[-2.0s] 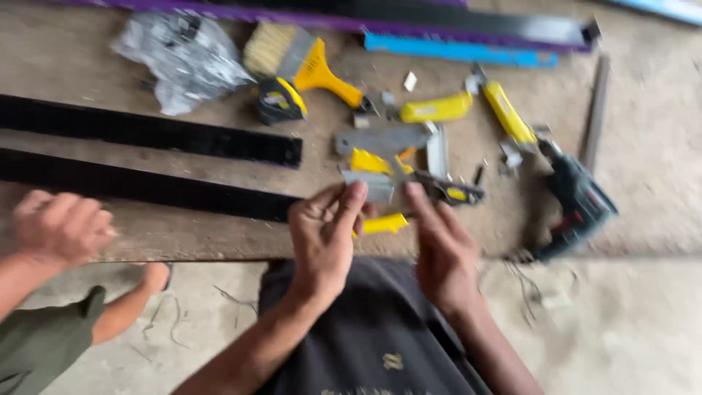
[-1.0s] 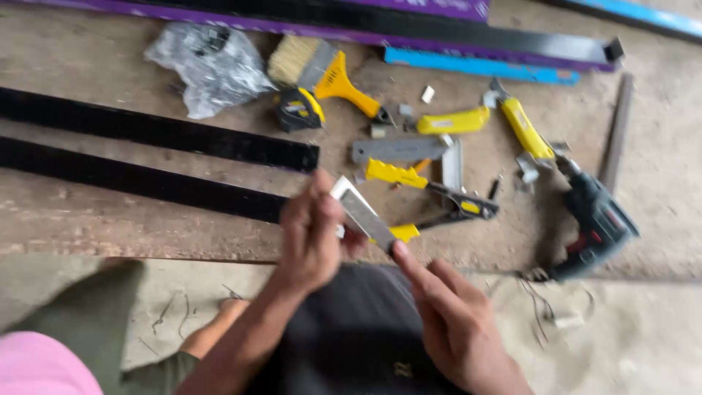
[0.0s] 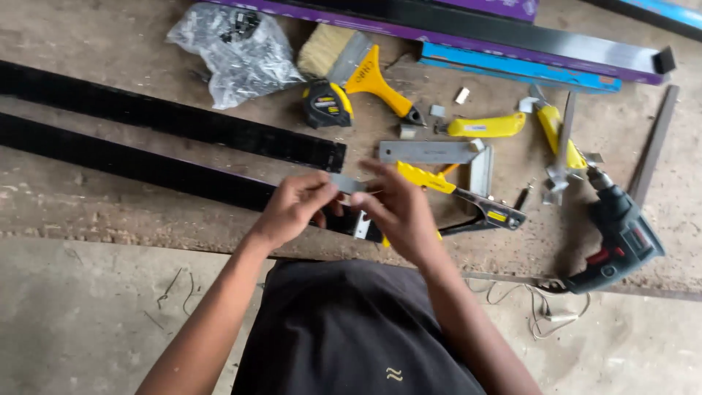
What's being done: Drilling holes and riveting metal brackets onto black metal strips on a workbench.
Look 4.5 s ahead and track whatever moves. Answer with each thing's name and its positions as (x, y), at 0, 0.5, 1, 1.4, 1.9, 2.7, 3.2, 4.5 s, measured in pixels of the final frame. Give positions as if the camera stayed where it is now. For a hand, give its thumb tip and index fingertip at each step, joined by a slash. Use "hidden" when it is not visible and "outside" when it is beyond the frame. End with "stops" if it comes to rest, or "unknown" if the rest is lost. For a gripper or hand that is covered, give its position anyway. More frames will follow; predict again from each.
small silver angle bracket: (347, 184) (329, 138) (329, 141) (328, 133) (352, 226) (413, 268) (405, 266) (406, 262)
dark teal corded drill: (623, 233) (623, 233) (623, 233) (623, 233) (623, 233) (635, 253) (603, 384) (454, 348)
long black metal strip: (173, 116) (138, 104) (151, 105) (154, 113) (256, 139) stops
left hand: (335, 181)/(342, 194) (305, 173)/(310, 132) (313, 168)/(310, 128) (311, 170)/(309, 128) (352, 242)/(369, 205) (413, 268)/(434, 266) (401, 263)/(405, 263) (397, 255)/(404, 248)
right hand: (360, 194)/(372, 159) (342, 161)/(327, 144) (327, 152)/(326, 141) (326, 142)/(328, 139) (387, 216)/(383, 211) (626, 279)/(618, 268) outside outside/(468, 328)

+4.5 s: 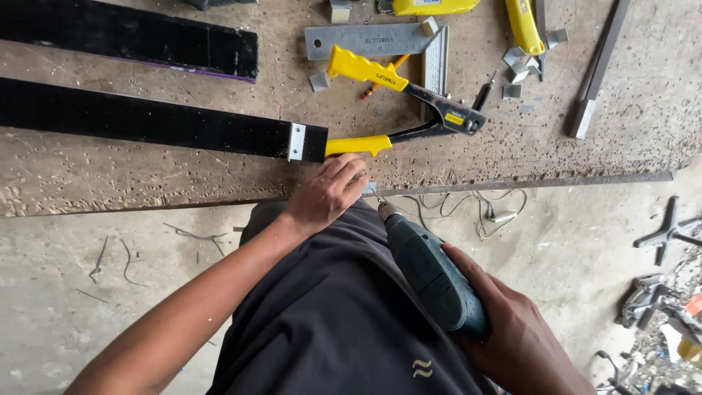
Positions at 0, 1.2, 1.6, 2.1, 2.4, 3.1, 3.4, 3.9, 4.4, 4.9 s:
dark teal corded drill: (434, 274) (424, 267) (424, 278) (439, 252) (443, 280) (412, 277) (411, 279) (411, 280) (412, 281) (400, 273)
left hand: (357, 182)/(365, 173) (351, 166)/(365, 153) (350, 169)/(364, 156) (354, 170)/(367, 155) (354, 173)/(370, 158) (352, 171)/(367, 156) (349, 171)/(367, 156) (353, 176)/(368, 159) (354, 180)/(368, 158) (350, 169)/(366, 157)
right hand: (461, 327)/(446, 250) (449, 317)/(433, 242) (476, 314)/(430, 245) (482, 310)/(447, 224) (464, 341)/(461, 249) (431, 325)/(428, 247) (435, 333)/(429, 249) (434, 336)/(425, 251) (435, 336)/(424, 250) (453, 331)/(411, 236)

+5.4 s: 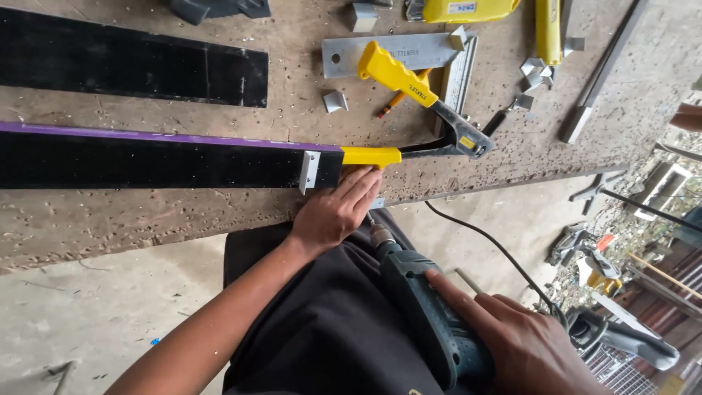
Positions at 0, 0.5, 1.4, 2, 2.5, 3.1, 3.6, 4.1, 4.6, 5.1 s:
small silver angle bracket: (377, 203) (379, 200) (385, 210) (622, 373) (410, 260) (123, 174) (187, 167) (382, 188) (493, 186) (432, 136)
short flat metal file: (566, 20) (566, 20) (566, 20) (566, 20) (566, 20) (566, 20) (566, 20) outside outside (435, 159)
dark teal corded drill: (431, 315) (446, 305) (587, 246) (589, 136) (583, 139) stops
left hand: (358, 189)/(383, 180) (357, 188)/(384, 178) (386, 214)/(390, 204) (617, 381)/(597, 339) (413, 260)/(418, 220) (68, 151)/(187, 137) (158, 155)/(230, 146) (378, 173)/(401, 163) (503, 192)/(514, 137) (441, 177)/(476, 137)
right hand: (485, 355)/(435, 274) (481, 340)/(437, 263) (575, 292)/(567, 262) (588, 169)/(573, 142) (477, 60)/(491, 36) outside (430, 144)/(452, 98) (576, 37)/(593, 19) outside (473, 249)/(479, 212)

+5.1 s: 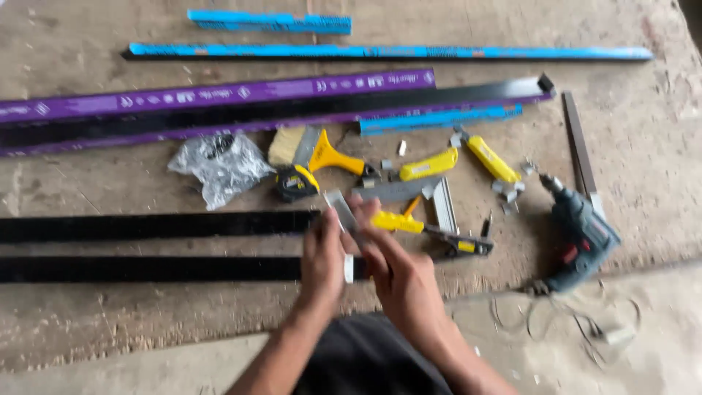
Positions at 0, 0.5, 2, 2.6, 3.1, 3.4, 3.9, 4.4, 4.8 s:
small silver angle bracket: (332, 204) (299, 198) (304, 215) (297, 209) (293, 215) (287, 210) (300, 219) stops
short flat metal file: (346, 216) (312, 212) (419, 262) stops
long black metal strip: (160, 226) (160, 226) (139, 206) (142, 211) (143, 211) (140, 207) (154, 213) (160, 211) (163, 210)
left hand: (335, 215)/(364, 206) (300, 200)/(328, 205) (292, 232)/(290, 190) (305, 236)/(297, 200) (300, 224)/(294, 201) (289, 228)/(274, 188) (296, 237)/(299, 205) (299, 236)/(299, 204) (304, 232)/(294, 205)
right hand: (366, 249)/(357, 228) (331, 272)/(316, 226) (308, 221)/(305, 210) (298, 217)/(299, 201) (291, 214)/(298, 204) (292, 212)/(287, 213) (302, 228)/(298, 221) (309, 217)/(305, 206) (304, 220)/(299, 200)

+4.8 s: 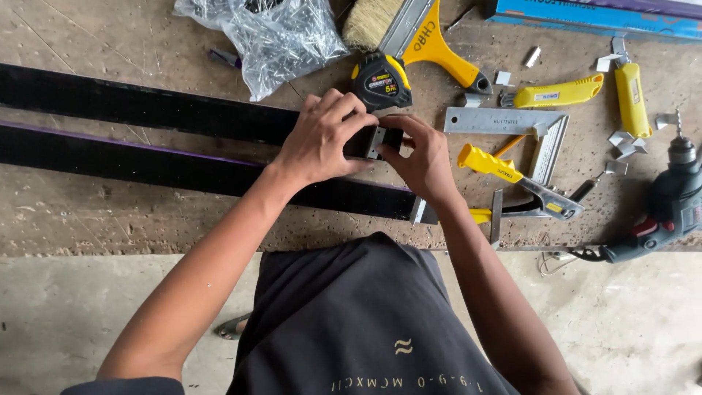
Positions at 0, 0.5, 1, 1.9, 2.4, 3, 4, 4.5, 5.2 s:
small silver angle bracket: (376, 143) (376, 142) (387, 152) (389, 161) (385, 160) (394, 161) (393, 165) (389, 164) (383, 164)
dark teal corded drill: (678, 197) (678, 197) (678, 197) (666, 205) outside (505, 263) (475, 243) (479, 217) (470, 208)
long black metal strip: (200, 113) (191, 111) (201, 123) (292, 146) (226, 137) (203, 134) (209, 134) (212, 133) (221, 137)
left hand: (379, 165)/(371, 125) (380, 159)/(369, 125) (384, 171)/(384, 139) (388, 176)/(390, 146) (379, 186)/(388, 134) (390, 183)/(394, 138) (386, 184)/(394, 143) (386, 184)/(390, 142) (380, 183)/(384, 145)
right hand: (380, 148)/(379, 119) (379, 148)/(380, 115) (387, 159)/(394, 125) (654, 227)/(647, 225) outside (471, 327)/(482, 261) (487, 303)/(491, 213) (511, 272)/(486, 181) (510, 260)/(466, 172)

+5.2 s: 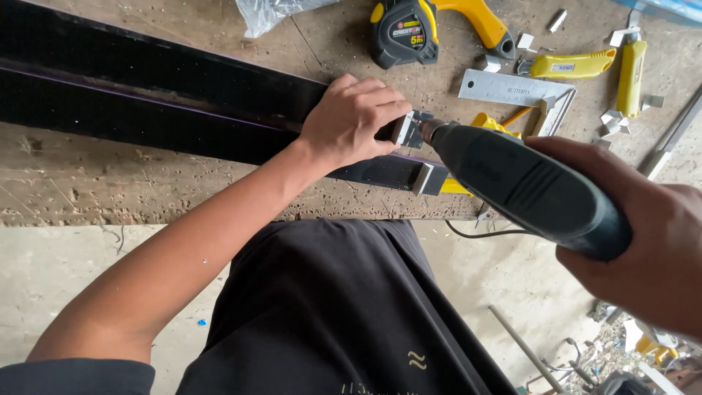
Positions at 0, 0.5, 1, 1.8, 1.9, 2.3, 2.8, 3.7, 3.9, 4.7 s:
dark teal corded drill: (526, 189) (511, 196) (520, 199) (525, 195) (514, 192) (528, 191) (526, 195) (532, 192) (528, 193) (530, 198)
long black metal strip: (208, 79) (207, 83) (211, 82) (207, 82) (212, 74) (209, 79) (212, 80) (209, 76) (212, 81) (230, 88)
right hand: (572, 247)/(532, 150) (560, 251)/(516, 153) (563, 254)/(529, 157) (567, 251)/(529, 155) (560, 254)/(523, 155) (570, 250)/(530, 153) stops

